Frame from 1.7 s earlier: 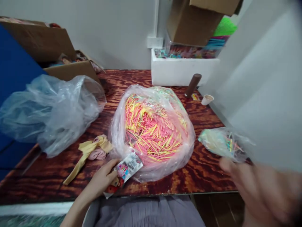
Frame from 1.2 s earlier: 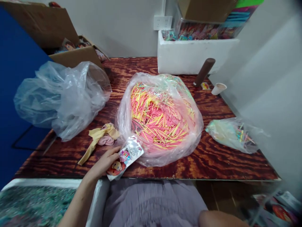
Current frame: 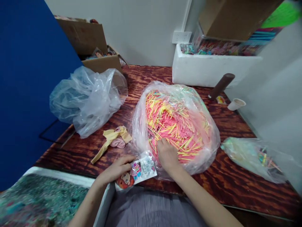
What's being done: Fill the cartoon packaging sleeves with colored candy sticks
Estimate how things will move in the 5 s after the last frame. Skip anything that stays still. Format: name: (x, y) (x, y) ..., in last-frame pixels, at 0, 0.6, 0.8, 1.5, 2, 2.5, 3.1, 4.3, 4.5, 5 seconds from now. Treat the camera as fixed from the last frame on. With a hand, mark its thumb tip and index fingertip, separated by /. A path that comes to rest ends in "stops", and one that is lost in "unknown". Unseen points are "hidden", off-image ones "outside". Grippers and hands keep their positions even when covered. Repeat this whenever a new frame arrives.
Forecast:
stack of cartoon sleeves: (137, 170) (140, 173) (144, 172) (147, 162) stops
clear cartoon sleeve: hidden hidden hidden hidden hidden hidden (143, 159) (143, 162) (142, 161) (143, 168)
bunch of pink candy sticks: hidden hidden hidden (184, 159) (183, 160) (182, 162) (178, 157) (178, 159) stops
left hand: (132, 166)/(140, 160) (132, 167)/(141, 160) (137, 166)/(146, 160) (156, 166)/(159, 152) (184, 183)/(186, 162) (149, 155)/(146, 152) (142, 145)/(144, 144) (146, 148)/(147, 147) (145, 147)/(145, 146) (146, 149)/(145, 147)
right hand: (161, 147)/(158, 147) (159, 145)/(158, 146) (162, 141)/(161, 144) (179, 159)/(175, 158) (178, 168)/(173, 162) (178, 163)/(174, 160) (174, 158)/(170, 155) (172, 160)/(169, 156) stops

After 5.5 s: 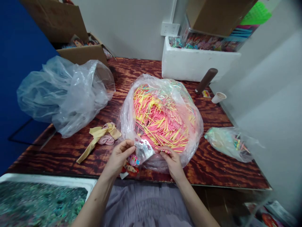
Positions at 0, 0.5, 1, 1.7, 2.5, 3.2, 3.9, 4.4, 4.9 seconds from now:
clear cartoon sleeve: (134, 158) (133, 155) (135, 151) (142, 156) (141, 156) (140, 156) (145, 156) (144, 156) (139, 152)
bunch of pink candy sticks: (165, 151) (170, 143) (173, 139) (153, 132) (155, 135) (157, 134) (162, 136) (156, 141) (140, 145)
left hand: (135, 147)/(134, 146) (134, 144)/(133, 146) (138, 139)/(141, 141) (143, 145)/(146, 149) (144, 148)/(148, 149) (140, 145)/(145, 149) (148, 145)/(152, 149) (147, 145)/(151, 147) (137, 143)/(141, 141)
right hand: (161, 153)/(158, 150) (166, 142)/(166, 141) (174, 141)/(165, 137) (156, 123)/(154, 125) (149, 131)/(150, 134) (154, 125)/(157, 122) (164, 120)/(159, 126) (154, 127)/(147, 133) (145, 142)/(145, 132)

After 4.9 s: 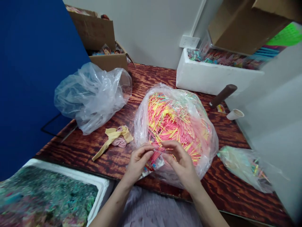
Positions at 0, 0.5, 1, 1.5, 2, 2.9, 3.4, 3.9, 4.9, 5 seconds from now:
clear cartoon sleeve: (153, 161) (145, 163) (117, 139) (118, 142) stops
clear cartoon sleeve: hidden hidden hidden hidden hidden hidden hidden hidden (145, 154) (142, 148)
bunch of pink candy sticks: (156, 154) (146, 159) (116, 135) stops
bunch of yellow candy sticks: hidden hidden hidden hidden hidden hidden (167, 151) (160, 156) (167, 158) (168, 158)
left hand: (152, 152)/(157, 150) (146, 153)/(150, 151) (114, 132)/(111, 127) (117, 138)/(114, 132) (145, 144)/(147, 137) (150, 159)/(154, 151) (146, 161)/(147, 152) (146, 158)/(143, 158) (142, 146)/(140, 143) (140, 147)/(138, 144)
right hand: (163, 153)/(163, 143) (152, 159)/(149, 153) (180, 152)/(180, 149) (178, 150)/(175, 150) (179, 145)/(181, 149) (163, 142)/(162, 142) (165, 144)/(166, 145) (157, 157)/(154, 157) (163, 157)/(158, 157) (163, 157)/(158, 157)

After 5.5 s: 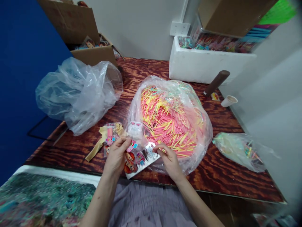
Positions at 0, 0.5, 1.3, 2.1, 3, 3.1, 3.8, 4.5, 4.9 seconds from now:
clear cartoon sleeve: (133, 143) (146, 157) (145, 162) (142, 160) (147, 161) (147, 161) (108, 147) (106, 145) (106, 148)
bunch of yellow candy sticks: (162, 151) (161, 152) (157, 157) (169, 146) (155, 148) (152, 152) (106, 146) (106, 138) (106, 139)
left hand: (132, 140)/(129, 143) (145, 153)/(147, 154) (143, 152)/(142, 155) (140, 151)/(141, 151) (149, 151)/(152, 148) (148, 151)/(151, 148) (103, 139)/(105, 140) (102, 134)/(95, 131) (129, 139)/(126, 131)
right hand: (158, 150)/(154, 151) (156, 155)/(154, 157) (153, 158)/(147, 157) (162, 144)/(159, 145) (160, 146)/(157, 140) (156, 148)/(151, 147) (183, 152)/(178, 152) (186, 152)/(183, 152) (184, 146)/(184, 148)

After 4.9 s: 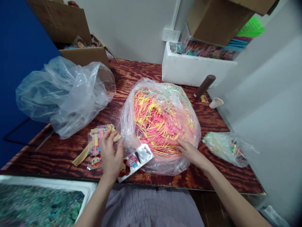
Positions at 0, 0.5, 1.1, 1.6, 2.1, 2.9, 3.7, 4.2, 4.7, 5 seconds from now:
clear cartoon sleeve: hidden hidden hidden hidden hidden (129, 157) (127, 158) (124, 161) (135, 163) (135, 163)
bunch of pink candy sticks: hidden hidden (173, 143) (162, 144) (151, 154) (161, 152) (161, 152) (175, 149) (185, 143) (178, 145)
left hand: (121, 141)/(118, 133) (157, 146)/(159, 138) (173, 141)/(174, 133) (141, 149)/(143, 146) (138, 155)/(135, 149) (130, 147)/(131, 150) (127, 147)/(125, 147) (127, 147)/(125, 145) (139, 148)/(139, 147) (140, 148)/(140, 148)
right hand: (176, 146)/(176, 148) (179, 142)/(182, 146) (170, 148)/(171, 151) (161, 146)/(158, 147) (147, 153)/(143, 154) (156, 151)/(151, 151) (156, 152)/(152, 153) (172, 149)/(167, 145) (180, 141)/(176, 140) (173, 143)/(169, 142)

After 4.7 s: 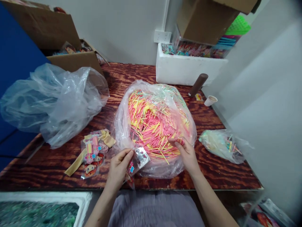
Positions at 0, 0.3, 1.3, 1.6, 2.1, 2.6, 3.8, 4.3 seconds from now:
clear cartoon sleeve: (129, 168) (130, 168) (128, 170) (128, 170) (134, 172) (131, 171) (91, 154) (94, 156)
bunch of pink candy sticks: (180, 144) (173, 146) (164, 151) (164, 152) (149, 144) (139, 156) (91, 147) (94, 146)
left hand: (134, 153)/(134, 152) (134, 153)/(135, 152) (131, 155)/(132, 154) (131, 156)/(132, 155) (136, 159)/(139, 160) (134, 159)/(138, 155) (93, 148)/(93, 145) (150, 119)/(144, 107)
right hand: (175, 142)/(171, 141) (168, 145)/(163, 144) (159, 151)/(154, 149) (159, 152)/(153, 151) (153, 135)/(151, 136) (140, 148)/(137, 149) (140, 159)/(136, 160) unknown

